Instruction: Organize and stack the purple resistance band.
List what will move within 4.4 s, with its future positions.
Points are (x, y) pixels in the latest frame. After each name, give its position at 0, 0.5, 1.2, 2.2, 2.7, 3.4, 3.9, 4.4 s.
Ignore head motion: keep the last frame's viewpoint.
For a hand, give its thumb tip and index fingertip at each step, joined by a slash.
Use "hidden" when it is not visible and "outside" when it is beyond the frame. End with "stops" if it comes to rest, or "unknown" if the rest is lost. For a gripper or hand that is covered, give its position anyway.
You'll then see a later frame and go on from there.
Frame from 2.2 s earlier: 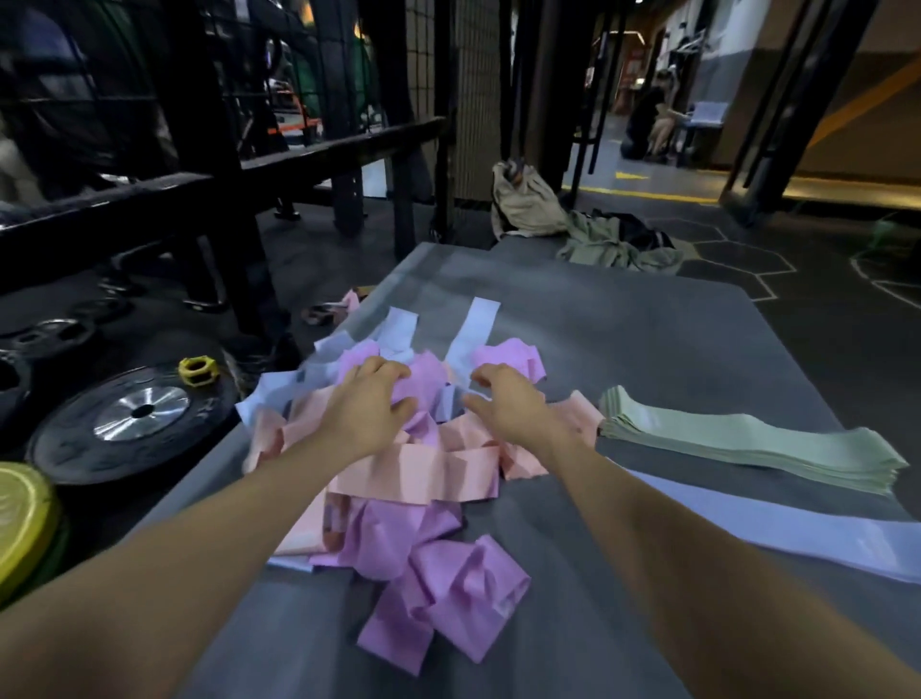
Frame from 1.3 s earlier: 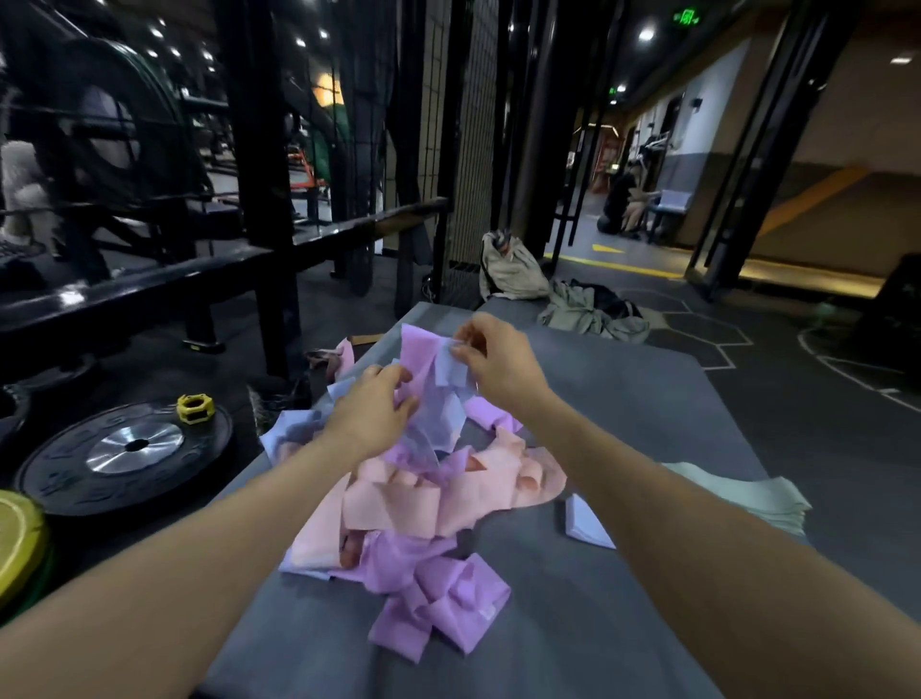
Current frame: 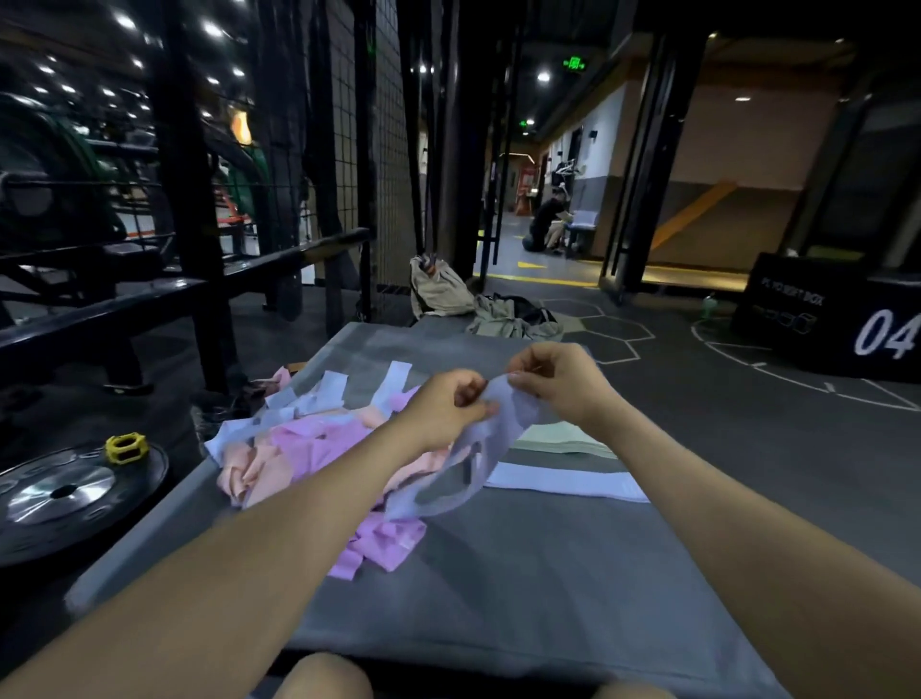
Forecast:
lavender-blue resistance band: (475, 455) (545, 487) (522, 431) (538, 466) (535, 489) (547, 456) (553, 484) (553, 487)
left hand: (492, 404)/(492, 398) (542, 385)/(550, 377) (470, 357)/(475, 357) (456, 430)/(462, 419) (459, 446)/(472, 443) (469, 425)/(474, 424) (477, 460)/(477, 462) (492, 483)/(479, 444)
right hand: (509, 378)/(509, 377) (572, 390)/(573, 391) (550, 453)/(555, 453) (643, 483)/(643, 488) (620, 504)/(629, 512) (656, 458)/(647, 453) (664, 473)/(659, 469) (581, 474)/(586, 449)

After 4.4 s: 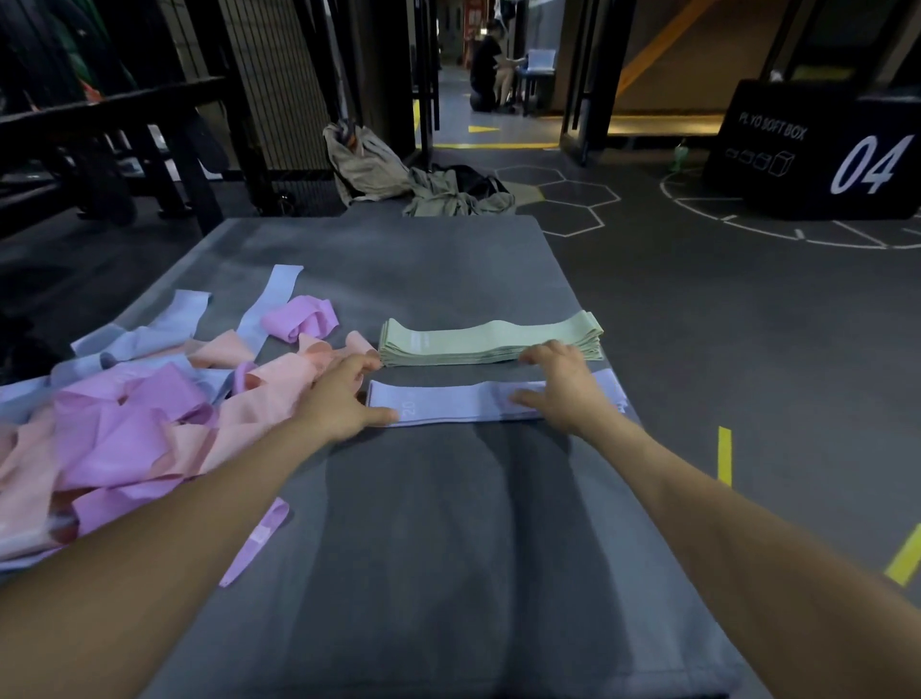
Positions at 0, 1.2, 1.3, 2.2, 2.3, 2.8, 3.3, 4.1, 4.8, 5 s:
lavender-blue resistance band: (489, 401) (477, 401) (490, 401) (495, 402) (470, 404) (509, 398) stops
lavender-blue resistance band: (213, 380) (213, 380) (213, 380) (213, 380) (213, 380) (176, 379) (142, 377) (166, 361) (283, 506) (277, 510)
left hand: (396, 418)/(378, 367) (420, 401)/(406, 349) (454, 405)/(447, 351) (473, 397)/(473, 354) (435, 392)/(436, 350) (187, 390)/(196, 351) (138, 437)/(130, 431) (132, 356)/(135, 332) (257, 411)/(260, 428) (243, 402)/(250, 420)
right hand: (512, 391)/(521, 355) (480, 421)/(475, 366) (508, 422)/(503, 368) (518, 398)/(512, 352) (481, 395)/(473, 353) (241, 370)/(249, 352) (187, 398)/(191, 383) (216, 328)/(217, 339) (328, 426)/(300, 452) (290, 441)/(283, 456)

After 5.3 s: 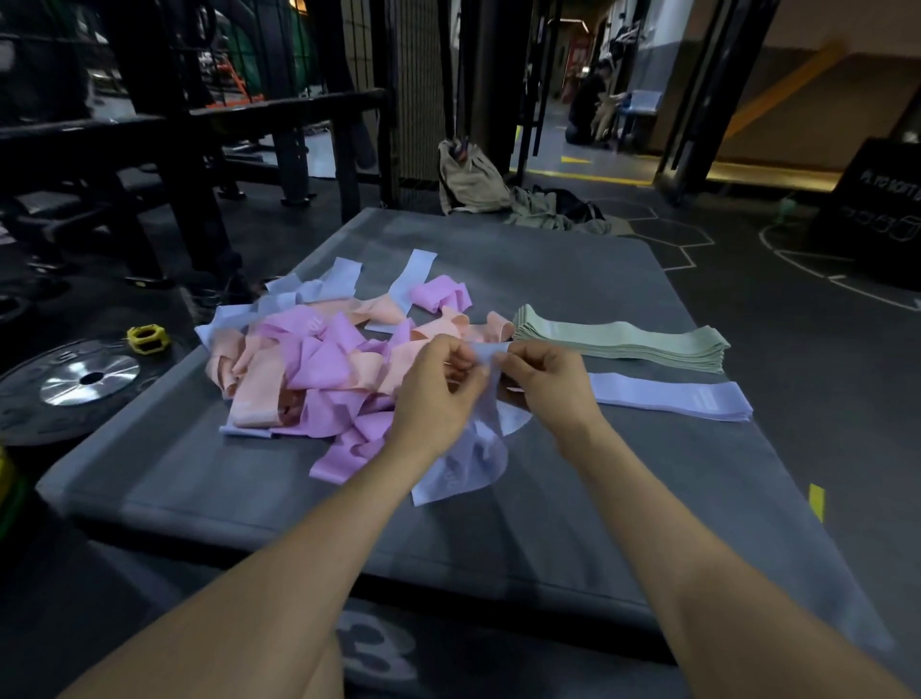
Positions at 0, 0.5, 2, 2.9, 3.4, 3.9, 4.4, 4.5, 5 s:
lavender-blue resistance band: (472, 440) (472, 453) (398, 396) (428, 415) (455, 416) (526, 411) (549, 437) stops
left hand: (481, 364)/(470, 360) (498, 410)/(491, 388) (356, 358)/(346, 356) (360, 354)/(354, 348) (395, 356)/(386, 350) (420, 359)/(411, 357) (440, 387)/(430, 382) (439, 386)/(429, 379) (450, 384)/(445, 382)
right hand: (502, 362)/(501, 382) (513, 383)/(513, 405) (451, 412)/(449, 388) (518, 411)/(517, 406) (527, 400)/(527, 397) (673, 429)/(662, 419) (634, 493)/(622, 455) (629, 492)/(639, 469) (639, 464)/(667, 462)

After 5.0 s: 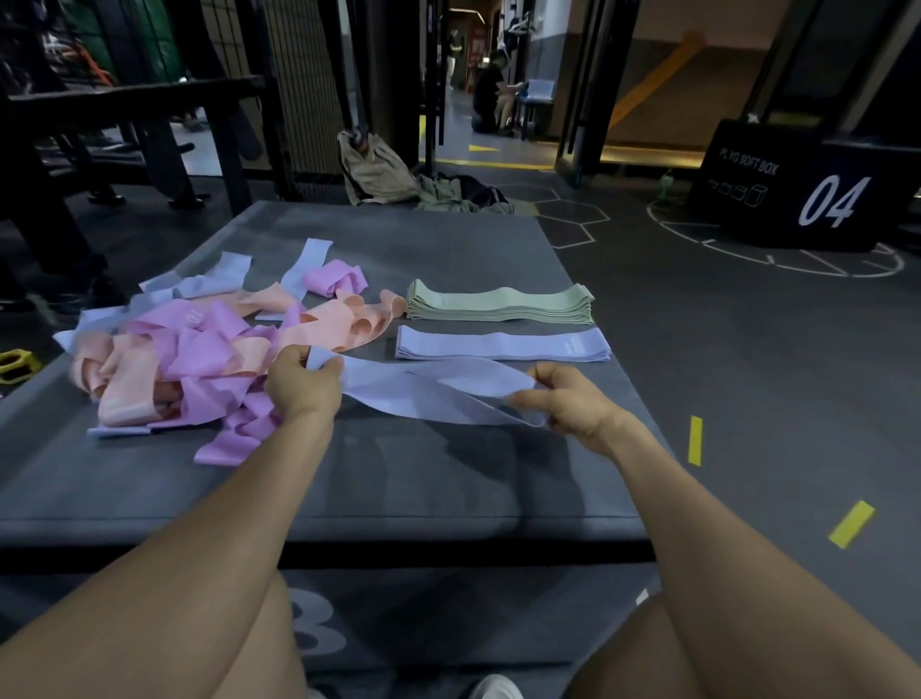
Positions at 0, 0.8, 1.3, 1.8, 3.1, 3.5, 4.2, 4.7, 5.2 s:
lavender-blue resistance band: (429, 389) (446, 397) (450, 406) (467, 376) (492, 352) (483, 353) (467, 351) (540, 353) (540, 353)
left hand: (336, 356)/(330, 355) (348, 367)/(340, 367) (335, 371)/(339, 381) (345, 347)/(343, 353) (412, 322)/(398, 313) (423, 362)/(416, 317) (413, 344)/(409, 307) (259, 297)/(269, 292) (271, 302)/(277, 307)
right hand: (506, 401)/(527, 395) (567, 389)/(558, 378) (552, 400)/(563, 395) (582, 373)/(585, 362) (579, 331)/(590, 310) (496, 366)/(495, 319) (467, 342)/(465, 311) (339, 285)/(336, 278) (320, 296)/(315, 298)

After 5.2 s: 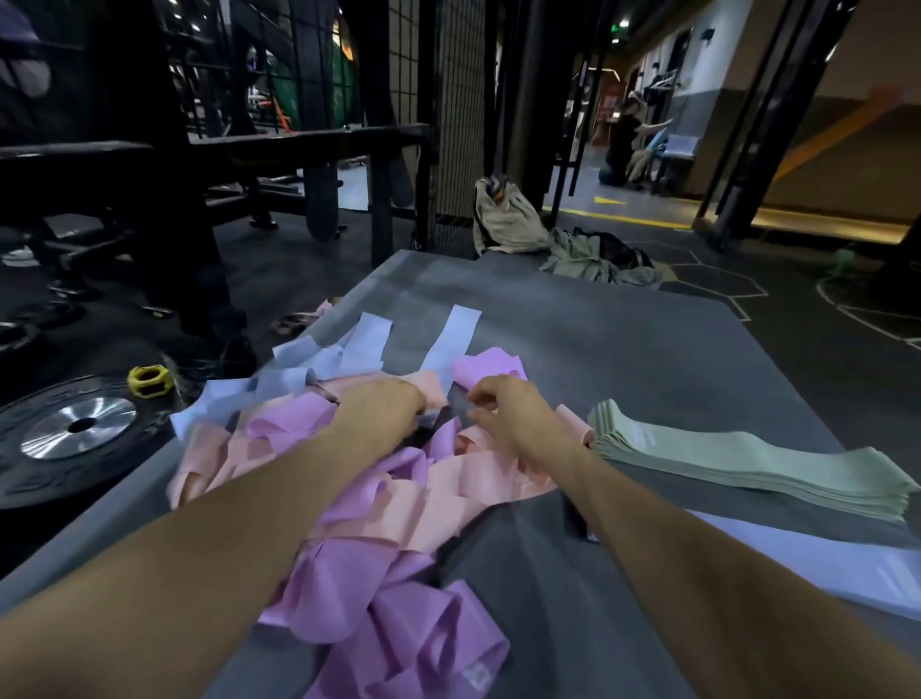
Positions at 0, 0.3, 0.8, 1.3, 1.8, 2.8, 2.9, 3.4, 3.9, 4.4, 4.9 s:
lavender-blue resistance band: (448, 349) (444, 350) (448, 351) (515, 365) (652, 512) (761, 572) (768, 577) (755, 544) (742, 542) (737, 545) (794, 556)
left hand: (416, 404)/(419, 406) (426, 390)/(425, 390) (429, 271)/(447, 273) (560, 294)/(550, 274) (738, 471)/(754, 466) (714, 649)/(660, 641) (648, 602)/(617, 613) (608, 477)/(606, 475) (602, 482)/(599, 472) (631, 514)/(608, 463) (606, 554)/(608, 481)
right hand: (479, 408)/(470, 406) (481, 406)/(474, 408) (474, 347)/(484, 305) (583, 271)/(580, 289) (815, 433)/(809, 438) outside outside outside outside (868, 543)/(860, 506) (678, 567)/(670, 491)

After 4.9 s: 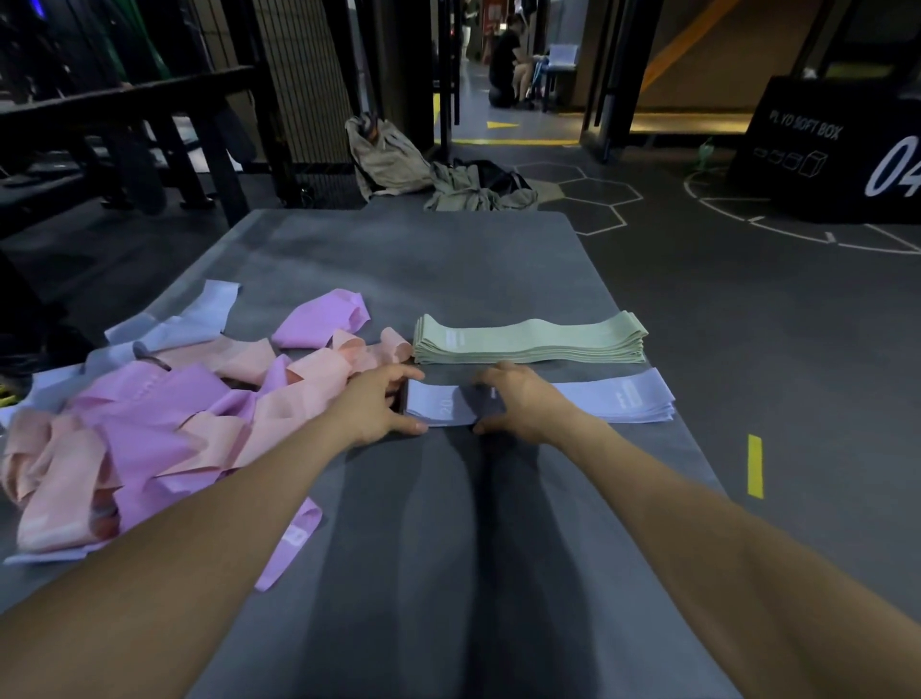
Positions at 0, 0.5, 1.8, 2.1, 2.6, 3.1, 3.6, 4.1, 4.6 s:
lavender-blue resistance band: (197, 317) (197, 317) (228, 295) (260, 269) (365, 375) (401, 469) (390, 464) (399, 444) (387, 434)
left hand: (423, 433)/(424, 378) (398, 397)/(403, 360) (171, 284)/(190, 274) (206, 246)/(221, 233) (343, 313)/(343, 286) (363, 453)/(353, 435) (353, 445)/(342, 435) (361, 396)/(384, 418) (366, 400)/(369, 416)
right hand: (472, 428)/(472, 375) (432, 383)/(434, 358) (247, 320)/(257, 304) (266, 297)/(285, 272) (371, 358)/(401, 342) (408, 470)/(432, 439) (397, 544)/(395, 523) (405, 393)/(393, 400) (379, 417)/(381, 410)

